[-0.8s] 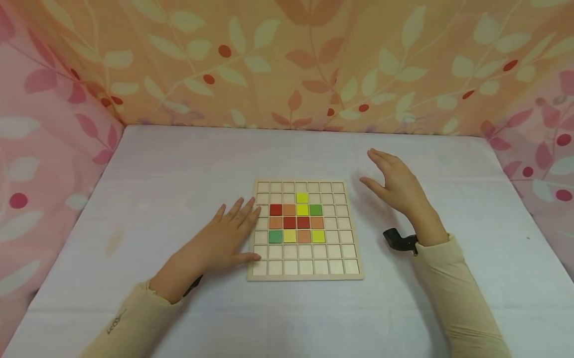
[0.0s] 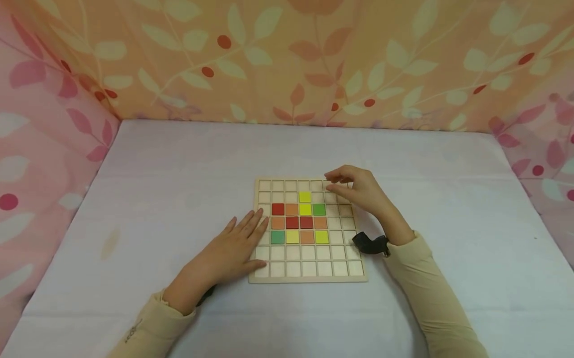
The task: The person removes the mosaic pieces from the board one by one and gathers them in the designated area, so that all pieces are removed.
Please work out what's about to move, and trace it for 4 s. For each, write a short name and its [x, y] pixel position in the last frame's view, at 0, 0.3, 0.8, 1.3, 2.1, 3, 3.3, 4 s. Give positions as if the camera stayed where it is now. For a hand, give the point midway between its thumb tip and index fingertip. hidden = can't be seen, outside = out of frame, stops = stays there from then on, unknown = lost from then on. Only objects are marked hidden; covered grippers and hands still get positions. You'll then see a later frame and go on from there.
right hand: [326, 183] [315, 186] [310, 191] [307, 194] [306, 196] [307, 193] [309, 191] [314, 188]

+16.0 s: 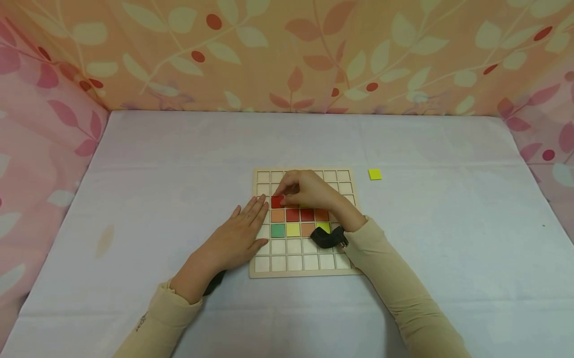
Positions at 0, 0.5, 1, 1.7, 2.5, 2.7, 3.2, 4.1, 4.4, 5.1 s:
red square mosaic tile: [277, 202] [277, 202] [277, 203] [279, 203] [290, 203] [294, 202] [304, 203] [324, 196] [328, 193] [339, 191]
right hand: [276, 200] [275, 200] [277, 199] [279, 199] [290, 199] [294, 199] [305, 199] [325, 191] [331, 189] [341, 187]

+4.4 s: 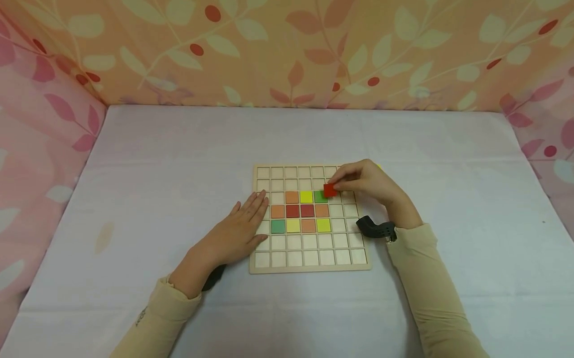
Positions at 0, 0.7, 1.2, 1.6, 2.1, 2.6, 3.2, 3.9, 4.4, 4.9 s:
red square mosaic tile: [329, 190] [340, 187] [347, 187] [352, 187] [357, 188] [361, 189] stops
right hand: [332, 186] [342, 183] [350, 182] [355, 182] [360, 183] [364, 184] [368, 184] [368, 185] [368, 183] [353, 181]

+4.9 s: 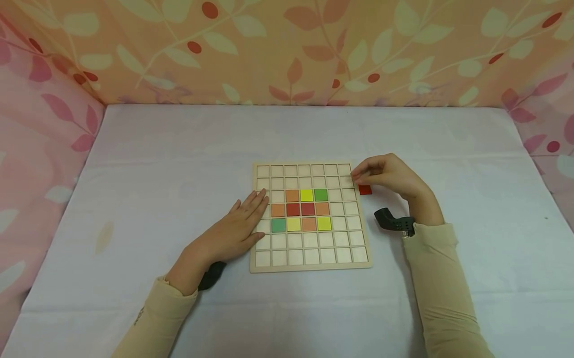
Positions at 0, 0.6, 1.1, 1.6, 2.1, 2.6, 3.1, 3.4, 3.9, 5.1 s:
orange square mosaic tile: [292, 196] [292, 196] [292, 196] [292, 196] [292, 196] [291, 194] [292, 195] [293, 195] [293, 195] [305, 194]
right hand: [354, 179] [325, 184] [310, 191] [297, 189] [292, 195] [293, 195] [293, 194] [293, 193] [294, 194] [308, 190]

